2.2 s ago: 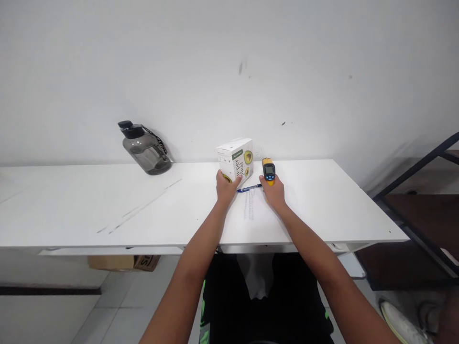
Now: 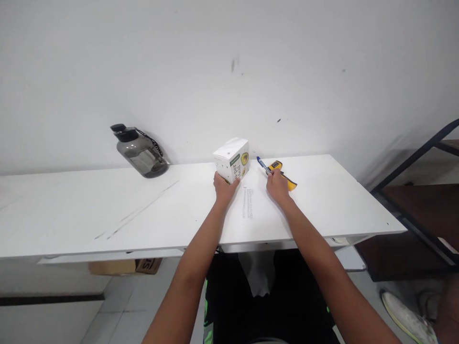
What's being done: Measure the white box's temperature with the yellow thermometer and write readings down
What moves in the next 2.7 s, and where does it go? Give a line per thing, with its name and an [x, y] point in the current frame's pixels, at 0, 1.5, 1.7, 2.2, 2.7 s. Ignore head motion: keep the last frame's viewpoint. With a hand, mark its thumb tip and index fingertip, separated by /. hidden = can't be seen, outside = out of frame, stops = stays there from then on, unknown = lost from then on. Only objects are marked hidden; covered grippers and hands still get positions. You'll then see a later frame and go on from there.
blue pen: [264, 166] [264, 186] stops
right hand: [270, 174]/[269, 174] [253, 186]/[256, 193] stops

